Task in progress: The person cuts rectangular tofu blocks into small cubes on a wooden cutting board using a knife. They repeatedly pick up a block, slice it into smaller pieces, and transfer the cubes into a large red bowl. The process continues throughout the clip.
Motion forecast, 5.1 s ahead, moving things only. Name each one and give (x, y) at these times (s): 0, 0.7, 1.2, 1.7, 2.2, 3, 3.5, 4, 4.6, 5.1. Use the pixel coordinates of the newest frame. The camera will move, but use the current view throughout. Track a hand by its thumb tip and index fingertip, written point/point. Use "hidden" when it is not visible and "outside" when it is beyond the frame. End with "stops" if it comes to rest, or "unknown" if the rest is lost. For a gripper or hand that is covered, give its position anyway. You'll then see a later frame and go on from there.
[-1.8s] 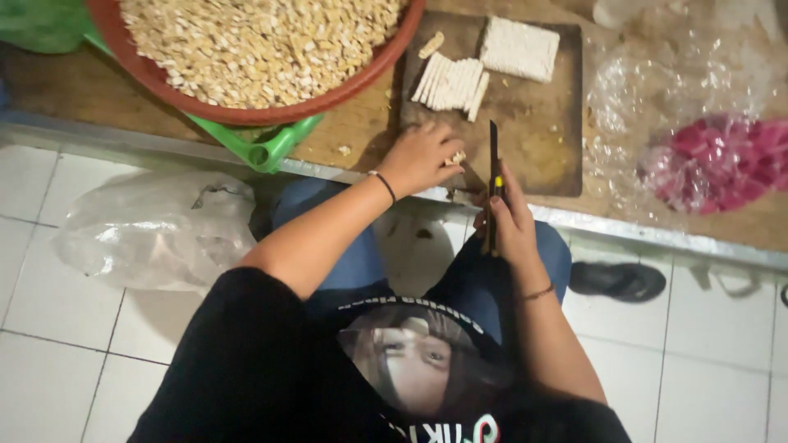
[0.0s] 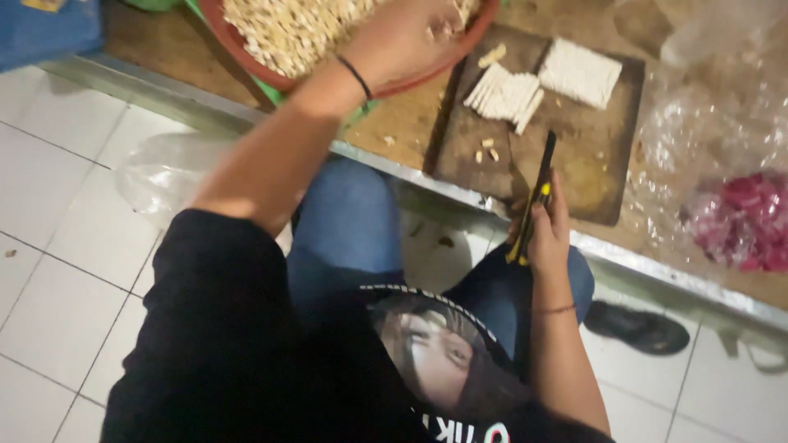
yellow and black utility knife: (539, 199) (537, 197) (538, 198) (538, 198) (537, 198) (535, 196) (536, 194) (542, 192) (536, 195) (521, 210)
short tofu strip: (491, 55) (491, 55) (491, 55) (491, 55) (491, 55) hidden hidden (413, 155) (377, 170) (468, 160)
right hand: (536, 207)/(555, 174) (532, 207)/(552, 173) (534, 207)/(553, 174) (535, 207)/(553, 175) (532, 208)/(551, 174) (534, 206)/(551, 174) (534, 204)/(552, 170) (537, 200)/(561, 166) (530, 201)/(554, 168) (514, 221)/(530, 188)

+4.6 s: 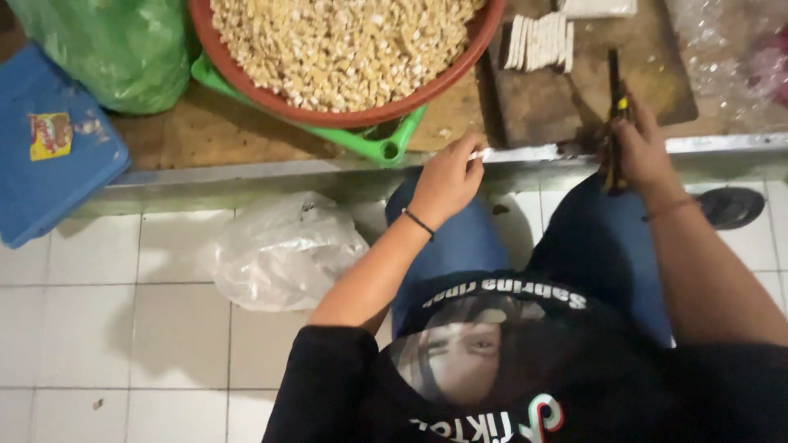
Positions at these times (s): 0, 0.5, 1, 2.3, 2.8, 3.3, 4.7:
yellow and black utility knife: (618, 117) (610, 137) (588, 153) (578, 156) (575, 154) (568, 155) (580, 156)
short tofu strip: (478, 155) (547, 112) (542, 122) (541, 125) (535, 123) stops
left hand: (479, 159)/(476, 148) (544, 118)/(544, 103) (540, 126)/(539, 116) (539, 124)/(533, 124) (533, 127)/(531, 124) stops
right hand: (617, 124)/(625, 84) (609, 150)/(609, 113) (594, 170)/(584, 132) (590, 176)/(571, 140) (584, 169)/(568, 134) (576, 168)/(559, 134) (589, 172)/(572, 136)

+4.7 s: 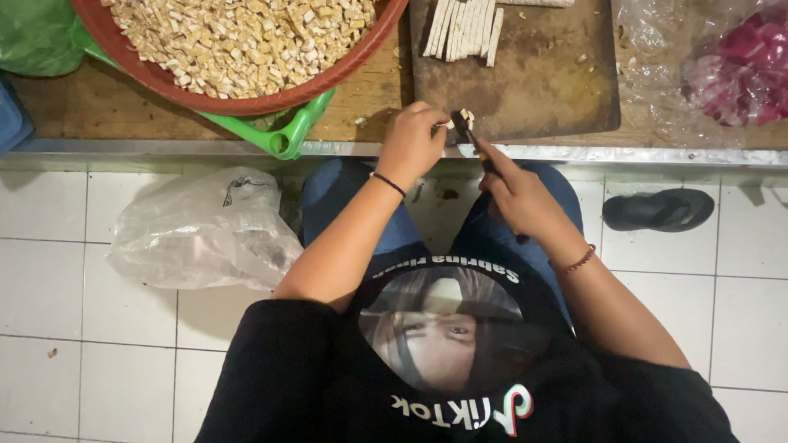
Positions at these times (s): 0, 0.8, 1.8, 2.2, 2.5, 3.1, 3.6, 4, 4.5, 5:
yellow and black utility knife: (485, 162) (473, 165) (473, 164) (475, 157) (464, 156) (471, 159) (462, 162) (482, 160) (483, 155) (572, 96)
left hand: (445, 125)/(446, 121) (442, 125)/(441, 122) (440, 124)/(440, 122) (439, 125)/(438, 121) (438, 125)/(437, 122) (433, 128)/(435, 125) (434, 127)/(433, 127) (438, 120)/(437, 118) (458, 113)/(450, 92) (469, 135)/(482, 106)
right hand: (490, 180)/(481, 140) (480, 182)/(468, 144) (482, 184)/(469, 146) (481, 173)/(469, 133) (471, 169)/(457, 131) (479, 178)/(466, 139) (470, 177)/(455, 139) (490, 180)/(479, 143) (498, 184)/(483, 145) (576, 106)/(578, 64)

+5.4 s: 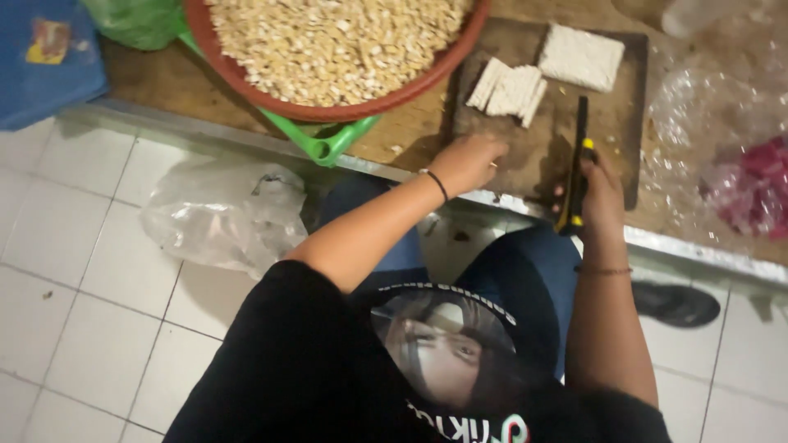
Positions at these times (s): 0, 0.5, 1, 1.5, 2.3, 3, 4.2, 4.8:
yellow and black utility knife: (579, 162) (585, 156) (588, 158) (582, 160) (580, 161) (585, 165) (505, 205) (518, 220)
long tofu strip: (481, 82) (481, 82) (481, 82) (481, 82) (474, 83) (481, 167) (489, 161) (485, 167)
left hand: (491, 166)/(501, 156) (491, 83)/(493, 72) (333, 0)/outside (474, 107)/(472, 88) (466, 94)/(454, 93) (459, 166)/(449, 166) (489, 169)/(490, 165) (488, 173)/(489, 163)
right hand: (587, 165)/(577, 149) (592, 161)/(578, 147) (593, 162)/(581, 146) (588, 164)/(574, 156) (585, 166)/(573, 154) (588, 171)/(583, 153) (508, 217)/(507, 183) (518, 234)/(520, 199)

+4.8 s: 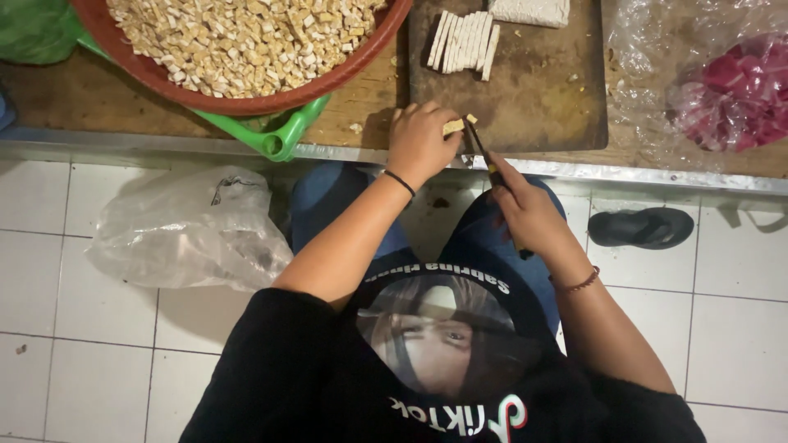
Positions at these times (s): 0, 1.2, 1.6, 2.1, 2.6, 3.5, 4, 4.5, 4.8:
yellow and black utility knife: (494, 175) (491, 175) (470, 153) (473, 167) (480, 166) (478, 176) (464, 154) (466, 168) (477, 178)
long tofu strip: (452, 127) (449, 128) (443, 127) (445, 127) (441, 129) stops
right hand: (496, 190)/(493, 153) (494, 193)/(488, 157) (478, 173)/(470, 135) (478, 185)/(473, 146) (482, 181)/(478, 141) (484, 194)/(478, 155) (468, 171)/(461, 134) (474, 181)/(465, 145) (484, 197)/(478, 159)

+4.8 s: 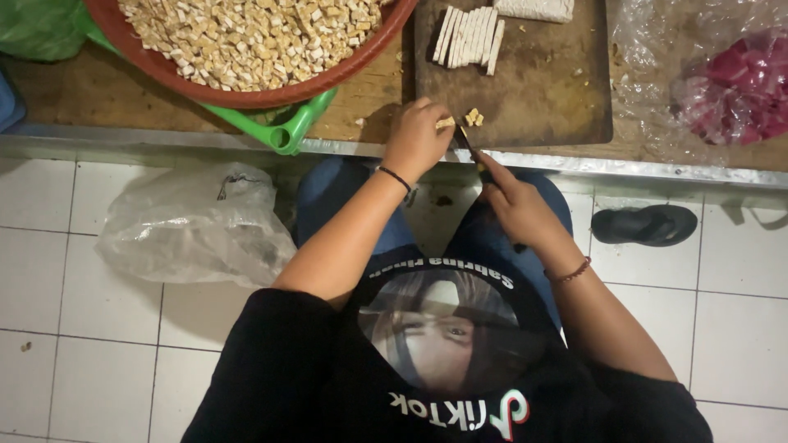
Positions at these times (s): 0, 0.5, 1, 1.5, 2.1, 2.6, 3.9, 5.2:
yellow and black utility knife: (483, 171) (467, 153) (471, 161) (482, 165) (464, 155) (483, 166) (482, 166) (474, 173)
right hand: (490, 189)/(483, 152) (472, 171)/(463, 132) (478, 180)/(470, 144) (486, 181)/(479, 145) (472, 171)/(461, 137) (488, 183)/(480, 148) (488, 183)/(481, 148) (480, 191)/(471, 153)

